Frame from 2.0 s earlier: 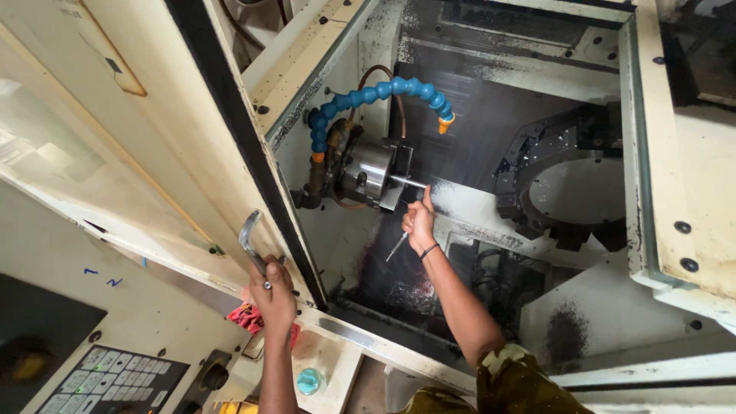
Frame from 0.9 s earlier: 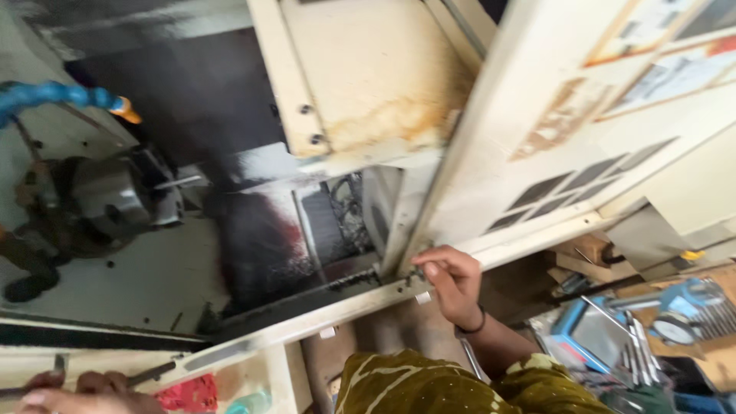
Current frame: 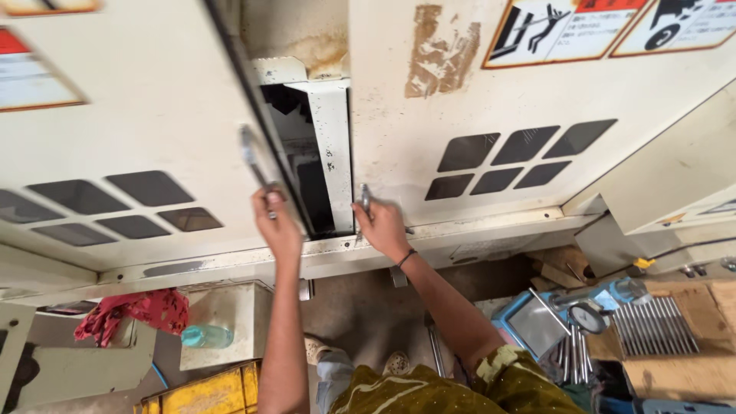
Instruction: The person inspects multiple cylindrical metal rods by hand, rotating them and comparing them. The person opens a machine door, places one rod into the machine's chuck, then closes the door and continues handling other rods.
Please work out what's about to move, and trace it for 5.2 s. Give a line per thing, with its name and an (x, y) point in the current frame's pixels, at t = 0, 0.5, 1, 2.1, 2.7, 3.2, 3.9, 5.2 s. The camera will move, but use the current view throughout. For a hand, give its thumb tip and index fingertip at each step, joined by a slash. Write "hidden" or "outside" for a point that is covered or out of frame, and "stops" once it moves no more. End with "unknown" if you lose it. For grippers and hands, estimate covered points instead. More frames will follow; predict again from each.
cream sliding machine door with vent windows: (132, 138) (194, 142) (227, 126) stops
cream sliding machine door with tape marks: (506, 109) (569, 116) (619, 123) (700, 119) (690, 149) (709, 159) (658, 176) (672, 168)
cylindrical steel rod: (273, 214) (308, 213) (363, 229) (478, 158) (414, 102) (445, 74) (439, 93) (464, 86)
cylindrical steel rod: hidden hidden (463, 84) (463, 84) (463, 84) (465, 83) (443, 93) (465, 94)
left hand: (273, 192)/(280, 190) (311, 190)/(314, 186) (370, 214)/(361, 207) (472, 161)/(476, 152) (425, 96)/(421, 108) (424, 77)/(443, 68) (428, 94)/(438, 96) (462, 97)/(446, 86)
right hand: (354, 205)/(358, 209) (429, 196)/(429, 196) (519, 185)/(516, 194) (486, 160)/(502, 147) (577, 191)/(575, 205) (591, 194)/(586, 207) (593, 195)/(588, 208) (597, 191)/(588, 209)

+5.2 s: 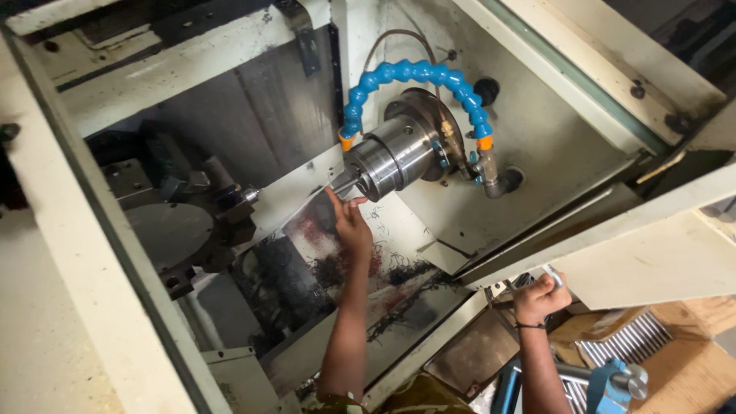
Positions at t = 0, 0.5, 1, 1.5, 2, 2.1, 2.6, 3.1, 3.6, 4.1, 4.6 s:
cream sliding machine door with tape marks: (615, 230) (619, 222) (610, 230) (614, 228) (612, 229) (613, 228) (615, 231) (614, 191) (539, 149) (441, 192) (400, 206)
left hand: (351, 201)/(326, 189) (347, 205)/(324, 194) (355, 203)/(328, 190) (360, 204)/(332, 192) (359, 204)/(329, 191) (359, 203)/(329, 191) (360, 202)/(329, 189) (356, 215)/(336, 196) outside/(314, 407) outside outside
right hand: (549, 276)/(541, 280) (552, 274)/(544, 281) (555, 274)/(544, 285) (555, 274)/(545, 283) (556, 274)/(545, 284) (557, 274)/(546, 284) (560, 275)/(547, 286) (558, 264)/(543, 279) (460, 312)/(462, 324) outside outside

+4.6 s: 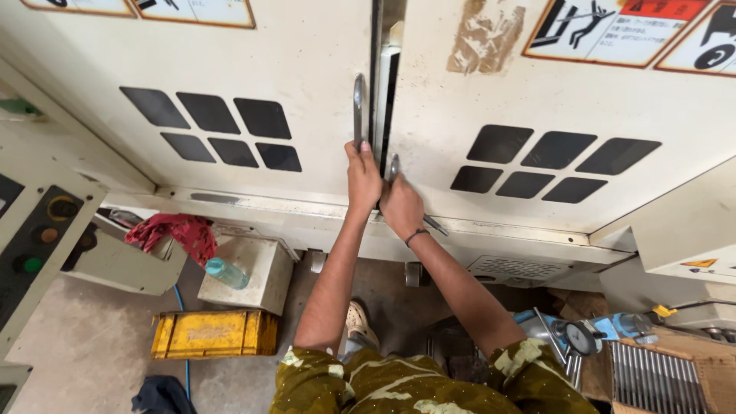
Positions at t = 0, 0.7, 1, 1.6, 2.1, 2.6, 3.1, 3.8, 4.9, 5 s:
cream sliding machine door with vent windows: (236, 92) (255, 100) stops
cream sliding machine door with tape marks: (552, 115) (495, 233) stops
cylindrical steel rod: (428, 221) hidden hidden hidden hidden hidden (540, 388) (528, 405) (524, 394) (524, 394)
cylindrical steel rod: hidden hidden hidden hidden (230, 264) (391, 271) (429, 318) (441, 337) (437, 347) (436, 346)
left hand: (365, 142)/(364, 142) (339, 173)/(333, 151) (98, 253)/(104, 244) (43, 289)/(63, 279) (155, 220)/(206, 205) (382, 264)/(399, 252) (413, 303)/(419, 296) (424, 318)/(432, 312) (418, 327)/(426, 320) (418, 327)/(425, 320)
right hand: (380, 179)/(392, 179) (331, 219)/(343, 200) (173, 248)/(170, 238) (76, 273)/(53, 258) (251, 257)/(249, 254) (390, 301)/(395, 302) (582, 369)/(555, 365) (588, 411)/(565, 404) (573, 389)/(552, 383) (571, 390)/(552, 384)

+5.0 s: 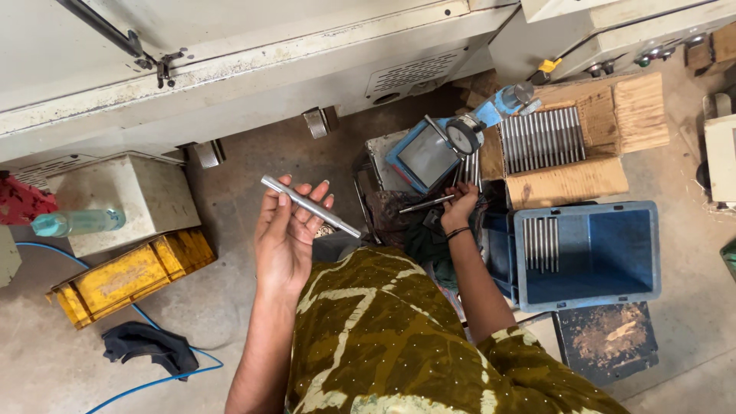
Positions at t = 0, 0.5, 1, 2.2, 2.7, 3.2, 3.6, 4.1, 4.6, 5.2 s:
cylindrical steel rod: (311, 207) (312, 206) (311, 216) (258, 264) (258, 259) (266, 262) (271, 289) (277, 301) (274, 310) (274, 319)
left hand: (280, 196)/(287, 183) (280, 195)/(289, 181) (288, 205)/(300, 193) (253, 279)/(163, 266) (255, 273)/(165, 257) (258, 275)/(170, 257) (273, 302)/(171, 287) (277, 316)/(190, 301) (279, 330)/(204, 325) (281, 338)/(207, 340)
right hand: (475, 175)/(459, 176) (468, 171)/(459, 174) (463, 165)/(467, 159) (302, 265)/(283, 248) (306, 263)/(287, 243) (315, 267)/(294, 243) (318, 293)/(302, 260) (320, 300)/(302, 268) (307, 310)/(293, 278) (308, 309)/(298, 289)

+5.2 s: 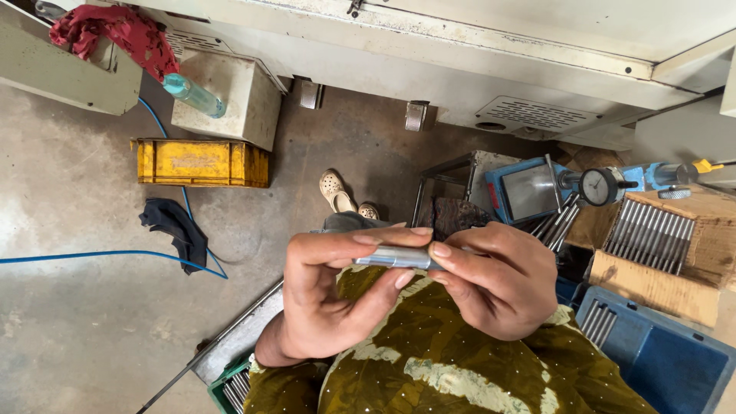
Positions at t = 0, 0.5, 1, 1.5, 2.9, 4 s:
cylindrical steel rod: (408, 258) (411, 255) (420, 153) (411, 125) (418, 145) (420, 154)
left hand: (401, 277)/(363, 244) (405, 273)/(361, 242) (399, 156)/(367, 106) (389, 125)/(366, 65) (407, 170)/(396, 172) (399, 165)/(398, 142)
right hand: (429, 266)/(442, 244) (445, 259)/(449, 249) (420, 162)/(445, 155) (426, 148)/(431, 129) (438, 173)/(442, 157) (416, 175)/(436, 164)

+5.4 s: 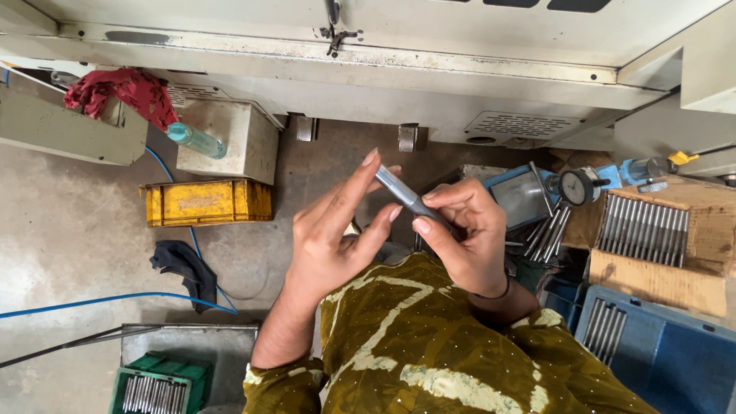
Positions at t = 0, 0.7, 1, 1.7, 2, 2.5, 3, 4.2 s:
cylindrical steel rod: (412, 200) (404, 187) (405, 187) (405, 186) (404, 187) (404, 190) (405, 191) (394, 177)
left hand: (394, 210)/(372, 155) (385, 192)/(365, 139) (390, 194)/(368, 140) (389, 196)/(367, 139) (384, 194)/(366, 141) (385, 198)/(366, 146) (386, 199)/(369, 146) (361, 185)/(346, 130)
right hand: (422, 221)/(435, 203) (416, 206)/(427, 189) (417, 207)/(428, 191) (417, 205)/(428, 189) (417, 207)/(426, 191) (417, 210)/(426, 194) (417, 210)/(426, 193) (416, 198)/(413, 183)

